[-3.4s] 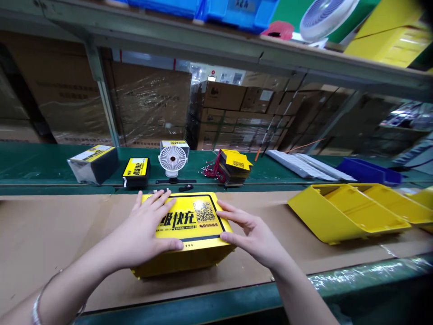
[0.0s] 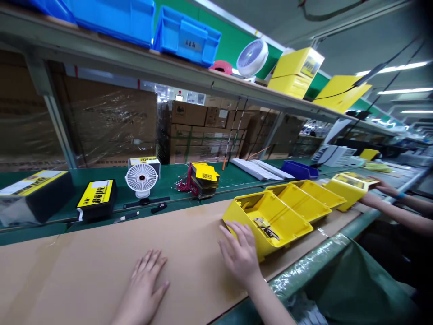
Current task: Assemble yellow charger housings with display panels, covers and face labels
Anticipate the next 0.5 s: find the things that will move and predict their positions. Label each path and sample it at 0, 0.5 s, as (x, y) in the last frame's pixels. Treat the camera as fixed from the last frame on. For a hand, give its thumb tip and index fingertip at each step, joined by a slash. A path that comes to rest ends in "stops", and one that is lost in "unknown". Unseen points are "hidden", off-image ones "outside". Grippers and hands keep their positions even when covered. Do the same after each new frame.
yellow charger housing with face label: (267, 227) (275, 219)
right hand: (225, 241)/(223, 226) (199, 180)/(200, 172)

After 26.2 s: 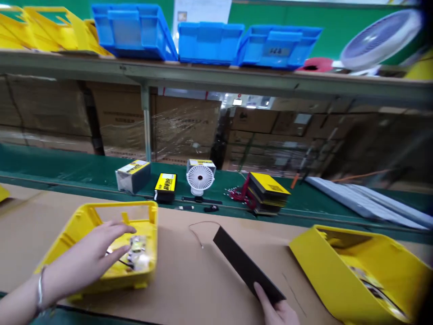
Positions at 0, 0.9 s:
yellow and black display panel with wire: (248, 265) (211, 221)
yellow charger housing with circuit board: (105, 246) (212, 297)
right hand: (256, 282)/(257, 286) (232, 227)/(227, 226)

